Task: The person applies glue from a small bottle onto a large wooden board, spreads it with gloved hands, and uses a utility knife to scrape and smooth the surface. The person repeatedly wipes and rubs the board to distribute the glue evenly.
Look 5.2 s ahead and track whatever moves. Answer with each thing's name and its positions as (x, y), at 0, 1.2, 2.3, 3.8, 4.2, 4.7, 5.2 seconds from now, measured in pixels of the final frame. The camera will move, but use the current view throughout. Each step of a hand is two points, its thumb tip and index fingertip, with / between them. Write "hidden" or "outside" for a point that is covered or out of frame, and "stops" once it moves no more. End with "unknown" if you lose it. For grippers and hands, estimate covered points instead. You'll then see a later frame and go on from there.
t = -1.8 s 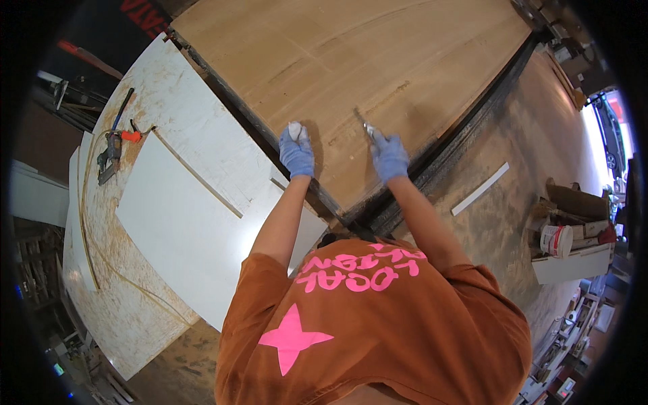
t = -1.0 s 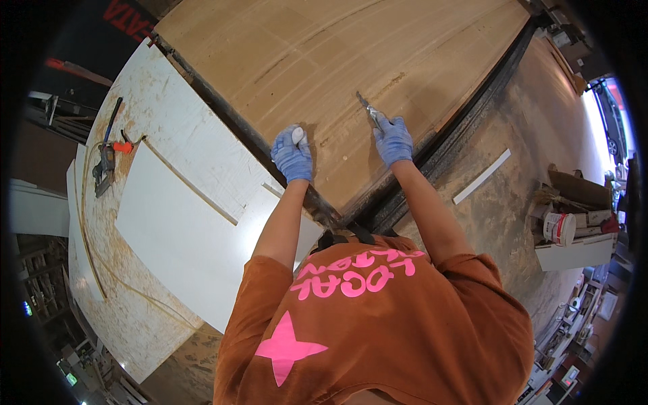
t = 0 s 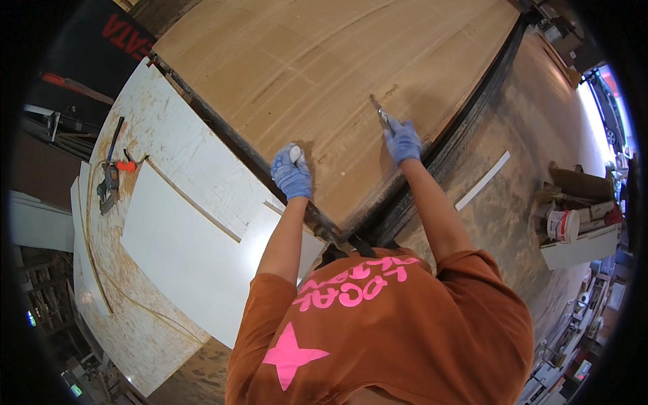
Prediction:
metal utility knife: (385, 118) (392, 109) (415, 93) (435, 71) (423, 87) (451, 62) (460, 59)
small white glue bottle: (295, 154) (294, 157) (292, 160) (332, 165) (328, 167) (332, 163) (421, 113)
left hand: (300, 153)/(293, 148) (299, 154)/(293, 149) (297, 155)/(291, 152) (336, 163)/(327, 161) (332, 162)/(321, 162) (337, 160)/(328, 161) (431, 109)/(414, 102)
right hand: (385, 137)/(385, 122) (394, 122)/(397, 110) (414, 106)/(416, 95) (434, 83)/(432, 72) (428, 99)/(422, 85) (452, 73)/(451, 62) (431, 109)/(411, 113)

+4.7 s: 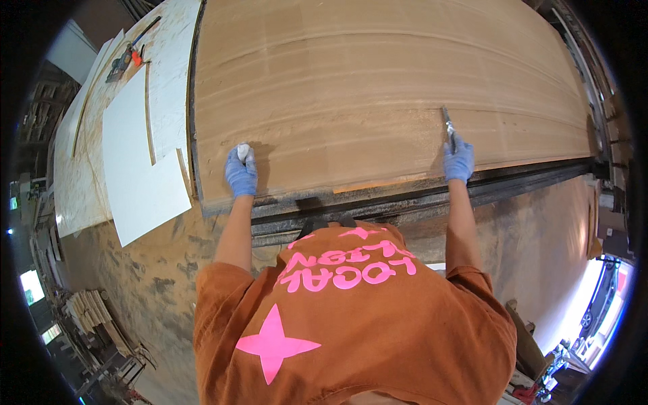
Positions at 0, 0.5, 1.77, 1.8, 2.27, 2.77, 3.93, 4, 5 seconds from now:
small white glue bottle: (243, 152) (342, 158) (374, 114) (374, 114) (380, 112) (390, 111) (416, 110) stops
left hand: (248, 152)/(243, 148) (352, 161)/(342, 143) (254, 169)/(245, 162) stops
right hand: (446, 146)/(454, 134) (355, 161)/(341, 153) (372, 115)/(377, 111) (373, 115)/(377, 111) (378, 113)/(383, 108) (388, 111)/(392, 106) (414, 110)/(418, 107) stops

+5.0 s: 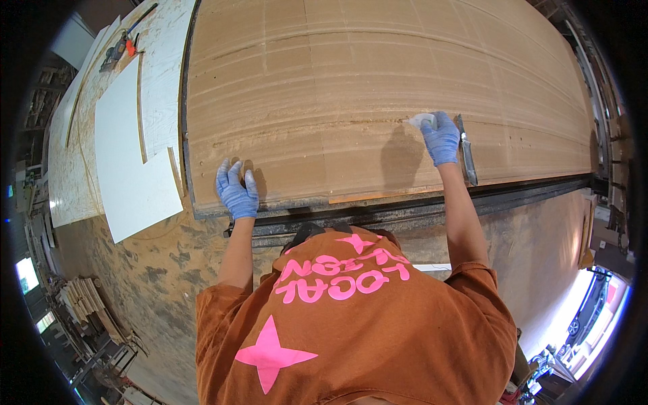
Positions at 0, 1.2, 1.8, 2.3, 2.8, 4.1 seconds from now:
metal utility knife: (466, 150) (466, 150) (466, 150) (466, 150) (466, 150) (388, 150)
small white glue bottle: (424, 120) (413, 121) (406, 122) (408, 139) (286, 169) (243, 172)
left hand: (248, 170)/(238, 163) (248, 171)/(238, 163) (248, 170)/(238, 163) (290, 172)/(280, 158) (292, 168)/(291, 157) (248, 171)/(242, 165)
right hand: (423, 121)/(429, 117) (412, 121)/(418, 120) (406, 123)/(413, 120) (410, 142)/(413, 136) (436, 158)/(453, 147) (388, 164)/(395, 148)

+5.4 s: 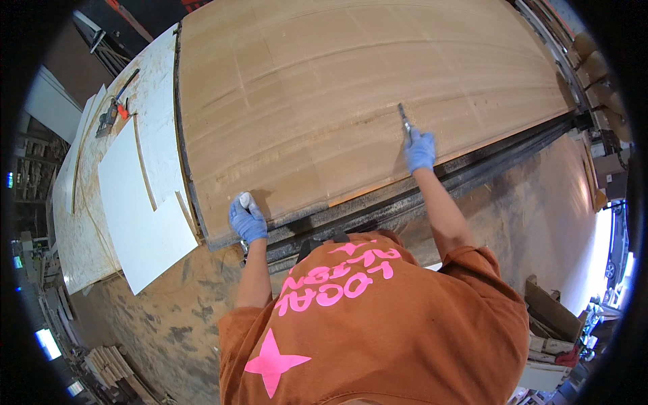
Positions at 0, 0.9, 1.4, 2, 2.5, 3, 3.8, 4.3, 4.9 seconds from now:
metal utility knife: (408, 128) (427, 137) (398, 162) (408, 137) (409, 131) (394, 136) (417, 127) (415, 125) (425, 122)
right hand: (404, 143)/(409, 134) (419, 147)/(426, 136) (407, 172)/(402, 159) (409, 153)/(408, 141) (410, 146)/(410, 133) (399, 152)/(400, 140) (416, 146)/(418, 133) (420, 141)/(420, 129) (424, 138)/(426, 127)

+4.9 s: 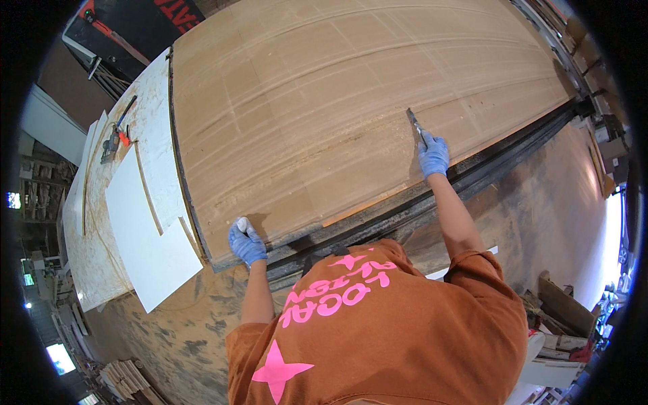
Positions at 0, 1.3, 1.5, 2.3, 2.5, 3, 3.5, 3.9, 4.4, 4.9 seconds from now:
metal utility knife: (419, 131) (422, 139) (423, 139) (418, 141) (406, 149) (405, 155) (398, 150) (403, 160) (400, 144) (392, 150)
right hand: (420, 147)/(422, 134) (427, 157)/(426, 143) (428, 154)/(427, 142) (422, 158)/(422, 144) (414, 165)/(412, 150) (408, 172)/(408, 158) (403, 165)/(404, 152) (411, 172)/(407, 161) (409, 157)/(404, 146) (398, 167)/(398, 153)

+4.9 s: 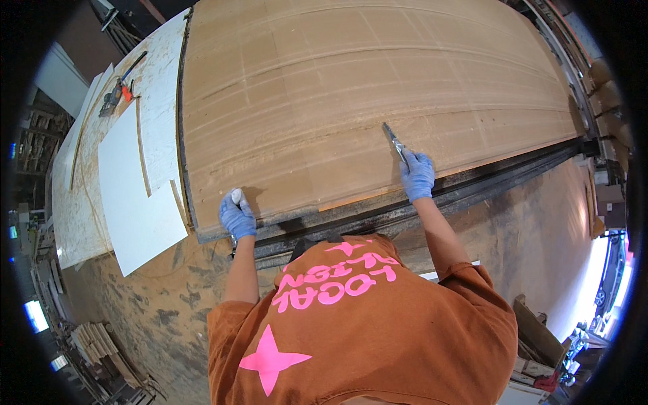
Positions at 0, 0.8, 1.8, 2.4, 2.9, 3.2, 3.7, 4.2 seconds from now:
metal utility knife: (399, 147) (399, 144) (347, 170) stops
small white glue bottle: (237, 195) (237, 196) (338, 172) (407, 123) (399, 123) (399, 122) (406, 120) (413, 120)
left hand: (241, 197)/(236, 192) (243, 196)/(236, 191) (343, 181)/(335, 166) (237, 194)/(220, 186) stops
right hand: (403, 165)/(405, 151) (401, 161)/(404, 149) (347, 176)/(333, 166) (409, 123)/(408, 122) (398, 124)/(401, 121) (398, 123)/(402, 118) (403, 121)/(409, 117) (411, 120)/(416, 116)

